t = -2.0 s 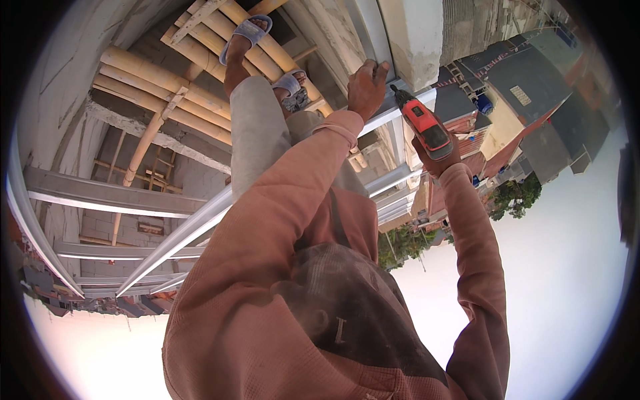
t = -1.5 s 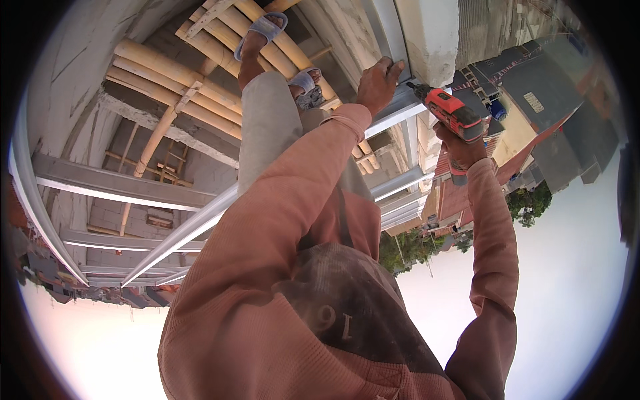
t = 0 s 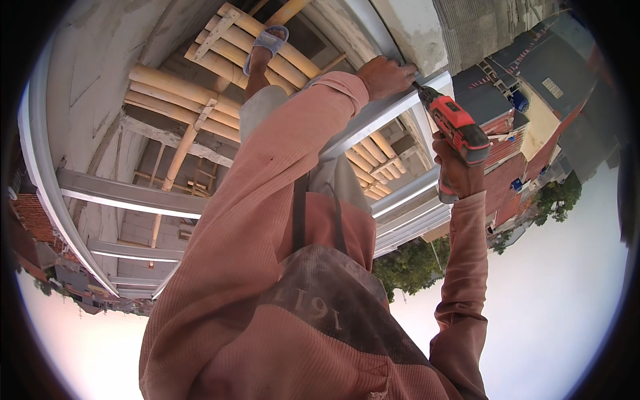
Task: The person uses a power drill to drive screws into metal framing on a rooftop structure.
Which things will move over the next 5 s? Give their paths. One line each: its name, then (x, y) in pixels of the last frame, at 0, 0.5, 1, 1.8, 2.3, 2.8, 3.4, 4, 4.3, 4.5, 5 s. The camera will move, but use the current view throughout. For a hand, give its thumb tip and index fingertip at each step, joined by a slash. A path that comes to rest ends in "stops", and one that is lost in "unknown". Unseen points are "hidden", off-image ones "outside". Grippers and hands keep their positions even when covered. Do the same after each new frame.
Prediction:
red and black cordless drill: (456, 126) (456, 141) (443, 145) (440, 146) (453, 109) (451, 101) (446, 107) stops
left hand: (395, 85)/(402, 77) (391, 73)/(393, 75) (386, 75)/(388, 79) (388, 70)/(393, 73) (393, 75)/(378, 63) (397, 79)/(389, 78) (396, 79)/(389, 71) stops
right hand: (437, 143)/(438, 131) (432, 151)/(431, 140) (420, 157)/(422, 142) (413, 144)/(410, 133) (431, 122)/(434, 110) (425, 114)/(430, 103) (446, 119)/(437, 87) (456, 117)/(441, 86) (451, 115)/(439, 84) stops

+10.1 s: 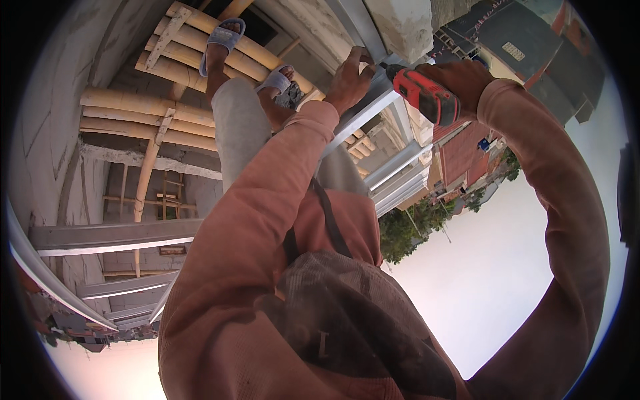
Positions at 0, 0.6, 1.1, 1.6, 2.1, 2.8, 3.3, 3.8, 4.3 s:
red and black cordless drill: (424, 95) (421, 96) (418, 93) (491, 89) (431, 166) (404, 118) (430, 97) (415, 94) (424, 95)
left hand: (372, 67)/(367, 58) (372, 69)/(367, 60) (372, 69)/(367, 61) (375, 83)/(356, 76) (373, 80)/(348, 85) (366, 57)/(361, 59) (381, 90)/(373, 79) (377, 38)/(370, 33) (362, 23)/(362, 29)
right hand: (431, 100)/(424, 73) (429, 101)/(428, 80) (428, 101)/(421, 80) (478, 114)/(471, 93) (410, 176)/(409, 163) (378, 125)/(385, 119) (404, 105)/(406, 102) (392, 106)/(397, 102) (415, 113)/(416, 88)

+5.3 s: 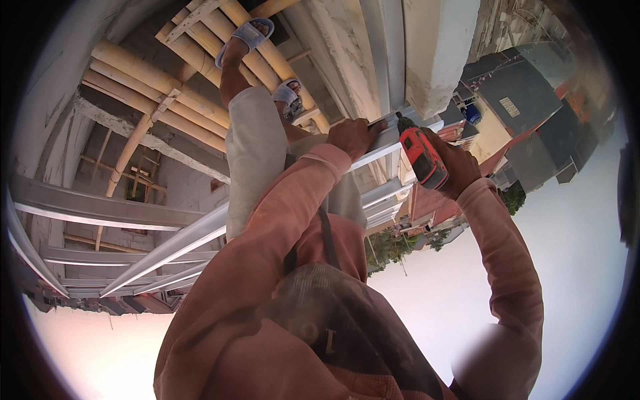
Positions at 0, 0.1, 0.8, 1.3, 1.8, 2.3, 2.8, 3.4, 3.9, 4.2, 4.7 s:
red and black cordless drill: (421, 155) (424, 156) (412, 157) (413, 155) (413, 156) (418, 151) (422, 138) (493, 181) (437, 140) (436, 138) (441, 137)
left hand: (387, 126)/(361, 137) (386, 126)/(360, 136) (381, 124)/(353, 138) (398, 96)/(388, 87) (402, 72)/(385, 90) (399, 70)/(384, 88) (396, 67)/(375, 79) (387, 61)/(370, 72) (365, 136)/(348, 96) (362, 132)/(351, 97) (380, 143)/(356, 99)
right hand: (424, 170)/(424, 130) (425, 170)/(425, 128) (419, 173)/(419, 129) (416, 171)/(421, 130) (415, 170)/(419, 133) (419, 160)/(420, 127) (430, 147)/(422, 121) (482, 172)/(485, 158) (433, 133)/(432, 123) (431, 132)/(431, 120) (433, 129)/(433, 117)

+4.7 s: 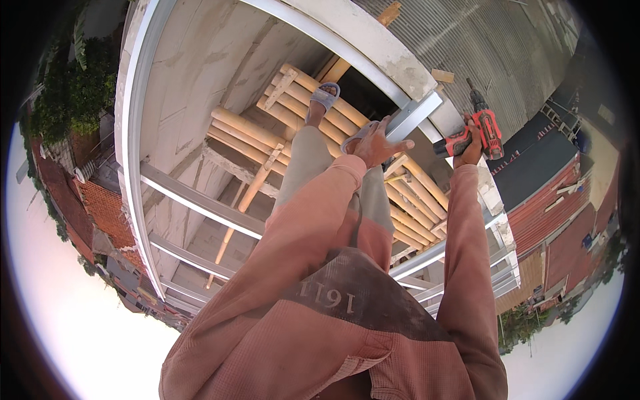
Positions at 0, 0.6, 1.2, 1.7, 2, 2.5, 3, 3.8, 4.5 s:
red and black cordless drill: (486, 131) (495, 128) outside outside outside outside (408, 5) (405, 15) (413, 12)
left hand: (410, 146)/(387, 118) (406, 155)/(390, 134) (270, 137)/(260, 133) (347, 59)/(355, 61) (351, 55)/(346, 55) (134, 70)/(118, 74) (144, 72)/(132, 58) (150, 78)/(135, 60) (156, 73)/(141, 56)
right hand: (471, 123)/(472, 115) (476, 121)/(480, 113) (389, 12)/outside outside outside (388, 5)/outside (396, 13)/outside (395, 18)/(409, 3) (403, 18)/(418, 4)

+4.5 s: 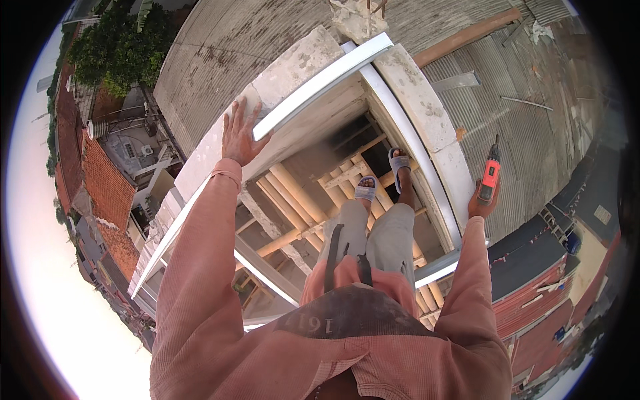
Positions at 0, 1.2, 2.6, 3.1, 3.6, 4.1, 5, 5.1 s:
red and black cordless drill: (490, 178) (491, 212) (329, 257) (344, 263) (347, 264) (353, 255) (354, 249) (360, 251)
left hand: (269, 132)/(259, 102) (288, 134)/(260, 95) (297, 255)/(303, 235) (313, 258)/(322, 235) (315, 258)/(324, 236) (323, 247)/(330, 228) (346, 241)/(344, 211) (357, 241)/(353, 208)
right hand: (481, 180)/(495, 172) (479, 220)/(490, 199) (405, 204)/(403, 206) (402, 209)/(396, 206) (410, 210)/(404, 204) (425, 204)/(416, 196) (419, 169)/(414, 166) (382, 166)/(377, 166)

